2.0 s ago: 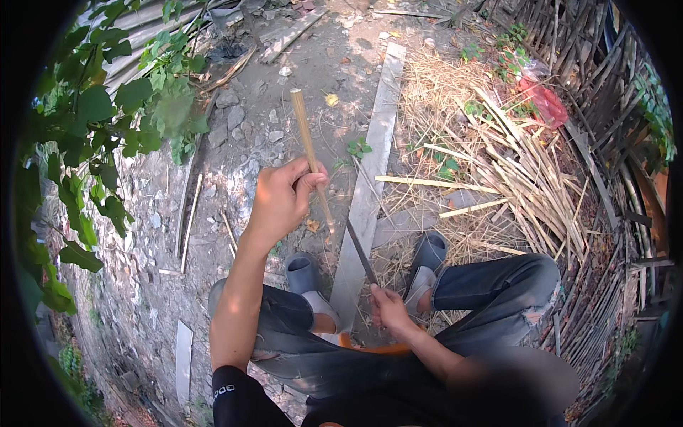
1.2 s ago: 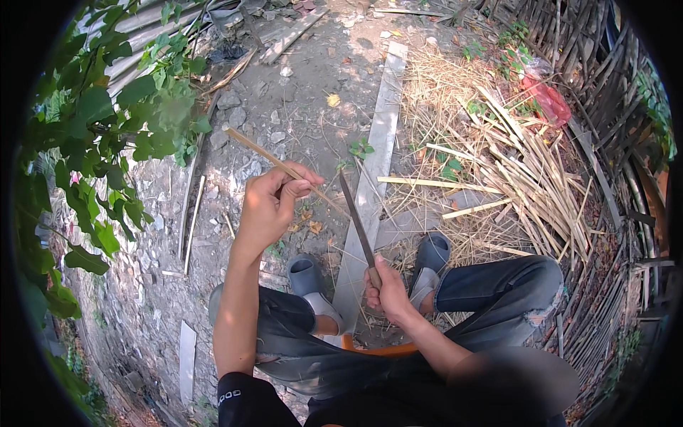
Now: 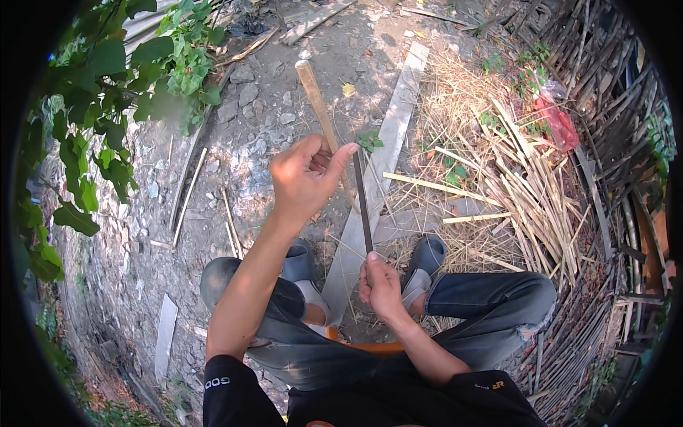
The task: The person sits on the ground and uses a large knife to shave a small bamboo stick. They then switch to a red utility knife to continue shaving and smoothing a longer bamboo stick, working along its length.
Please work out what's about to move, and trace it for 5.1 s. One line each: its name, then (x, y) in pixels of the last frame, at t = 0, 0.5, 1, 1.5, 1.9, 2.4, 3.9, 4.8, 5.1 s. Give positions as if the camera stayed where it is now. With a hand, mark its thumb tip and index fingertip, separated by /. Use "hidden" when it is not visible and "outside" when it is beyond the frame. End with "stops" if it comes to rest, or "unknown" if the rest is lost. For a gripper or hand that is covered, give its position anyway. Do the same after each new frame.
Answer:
thin bamboo stick: (334, 147) (306, 134) (320, 129) (331, 124) (335, 123) (352, 123) (357, 131) (351, 128) (337, 127)
large dark knife with wooden handle: (364, 213) (353, 221) (364, 213) (370, 211) (365, 235) (461, 200) (486, 178) (413, 202) (453, 196)
left hand: (346, 147)/(333, 153) (286, 111)/(325, 129) (312, 108)/(340, 133) (324, 94)/(346, 127) (336, 101)/(351, 127) (347, 96)/(363, 132) (344, 99)/(347, 146) (323, 96)/(344, 142) (312, 92)/(336, 134)
right hand: (372, 256)/(364, 281) (365, 259)/(357, 283) (381, 244)/(368, 270) (386, 244)/(375, 271) (373, 259)/(367, 279) (425, 255)/(392, 265) (471, 237)/(435, 254) (421, 242)/(400, 264) (419, 256)/(390, 270)

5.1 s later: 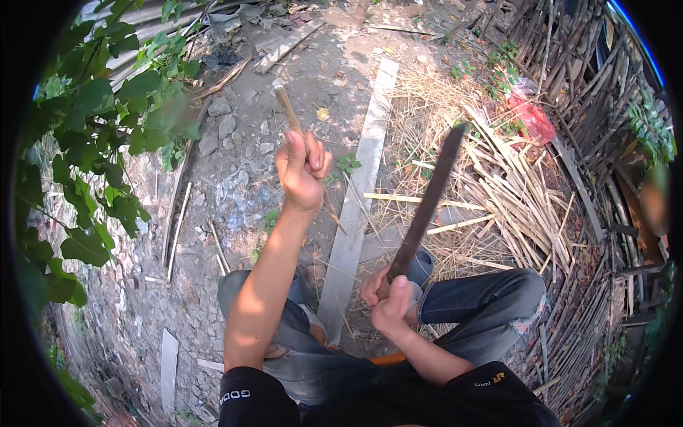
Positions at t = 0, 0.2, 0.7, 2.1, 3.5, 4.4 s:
thin bamboo stick: (307, 160) (297, 167) (312, 157) (301, 157) (307, 167) (295, 171)
large dark knife with wooden handle: (426, 210) (376, 208) (394, 226) (419, 170) (386, 204) (379, 194)
left hand: (280, 131)/(308, 167) (270, 136)/(295, 171) (291, 128)/(314, 164) (287, 129)/(303, 164) (300, 141)/(317, 166) (281, 146)/(299, 170)
right hand: (399, 271)/(375, 287) (392, 243)/(377, 275) (401, 259)/(389, 279) (421, 234)/(386, 259) (399, 253)/(376, 270) (386, 240)/(395, 205)

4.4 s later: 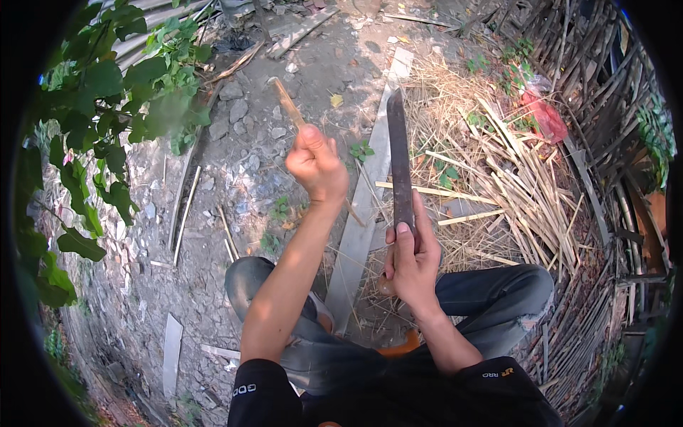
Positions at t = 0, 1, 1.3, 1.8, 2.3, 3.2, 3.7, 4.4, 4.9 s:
thin bamboo stick: (317, 153) (327, 145) (332, 146) (330, 141) (319, 146) (315, 142) (333, 138) (326, 158) (322, 150)
large dark knife with wooden handle: (401, 181) (384, 222) (374, 223) (478, 190) (373, 215) (376, 202) (366, 232) (409, 214) (368, 220)
left hand: (304, 126)/(321, 152) (304, 119)/(332, 141) (331, 122)/(337, 142) (321, 114)/(340, 139) (311, 122)/(328, 145) (311, 117)/(325, 133) (331, 123)/(342, 139) (299, 145)/(332, 163) (308, 126)/(326, 149)
right hand: (406, 228)/(416, 194) (383, 264)/(391, 240) (382, 267)/(385, 242) (433, 257)/(468, 224) (381, 266)/(386, 237) (378, 256)/(389, 226) (378, 266)/(378, 241) (405, 260)/(417, 230) (372, 256)/(379, 228)

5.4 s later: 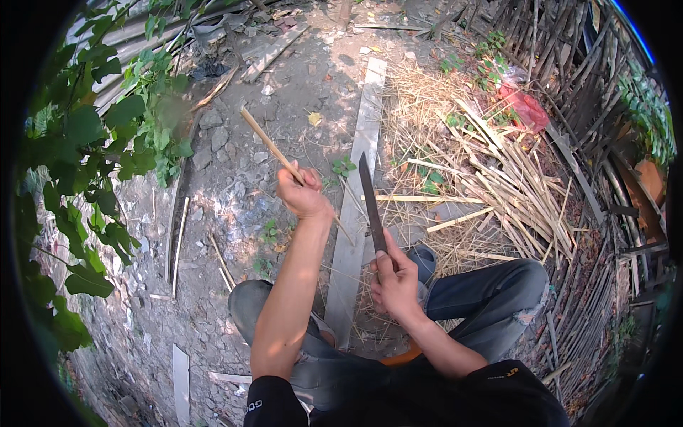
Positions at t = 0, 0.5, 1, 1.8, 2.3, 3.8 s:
thin bamboo stick: (300, 180) (307, 179) (305, 185) (316, 182) (305, 186) (308, 181)
large dark knife with wooden handle: (374, 217) (400, 200) (441, 173) (416, 196) (380, 243) (438, 190)
left hand: (288, 157)/(299, 167) (295, 163)/(307, 183) (291, 166)/(302, 185) (305, 163)/(317, 188) (282, 163)/(305, 188) (290, 172)/(310, 188)
right hand: (379, 255)/(384, 231) (401, 249)/(410, 218) (425, 238)/(444, 200) (419, 241)/(424, 212) (383, 273)/(387, 254) (430, 243)/(435, 215)

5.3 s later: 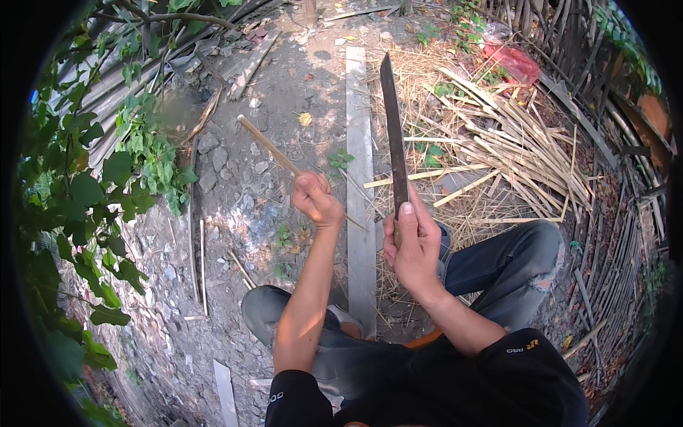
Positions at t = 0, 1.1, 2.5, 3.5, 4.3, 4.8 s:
thin bamboo stick: (304, 180) (288, 183) (289, 178) (281, 180) (280, 179) (274, 199)
large dark knife with wooden handle: (397, 155) (396, 192) (395, 181) (422, 146) (380, 255) (372, 278)
left hand: (297, 177)/(317, 190) (278, 179)/(300, 187) (260, 153)/(289, 170) (252, 156)/(280, 166) (252, 148)/(280, 159) (236, 167)/(263, 175)
right hand: (404, 208)/(400, 183) (400, 241)/(402, 213) (393, 256)/(395, 220) (404, 229)/(401, 189) (386, 276)/(384, 267) (373, 290)/(373, 282)

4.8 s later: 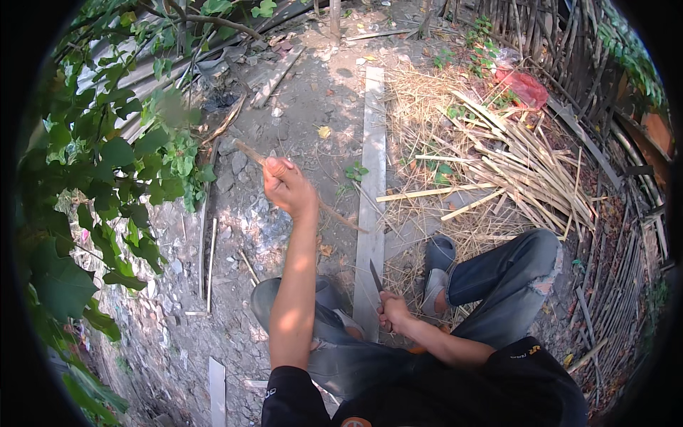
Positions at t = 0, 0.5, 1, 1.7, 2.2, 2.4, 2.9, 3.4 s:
thin bamboo stick: (299, 192) (282, 268) (301, 321) (359, 305) (429, 322) (429, 328) (391, 298) (388, 270)
large dark knife with wooden handle: (379, 284) (386, 266) (627, 270) (506, 272) stops
red utility knife: hidden hidden hidden (496, 290) (496, 290) (496, 290) (489, 265) (491, 273)
left hand: (268, 160)/(290, 170) (201, 276)/(237, 264) (182, 411)/(198, 409) (224, 395)/(256, 394) (368, 396)/(394, 370) (399, 397)/(408, 369) (382, 342)/(391, 336) (379, 315)/(387, 311)
right hand: (380, 294)/(380, 287) (388, 286)/(387, 277) (607, 284)/(615, 256) (461, 272)/(447, 252) (445, 265)/(424, 257) (441, 290)/(420, 284) (470, 270)/(478, 264) (479, 273)/(489, 271)

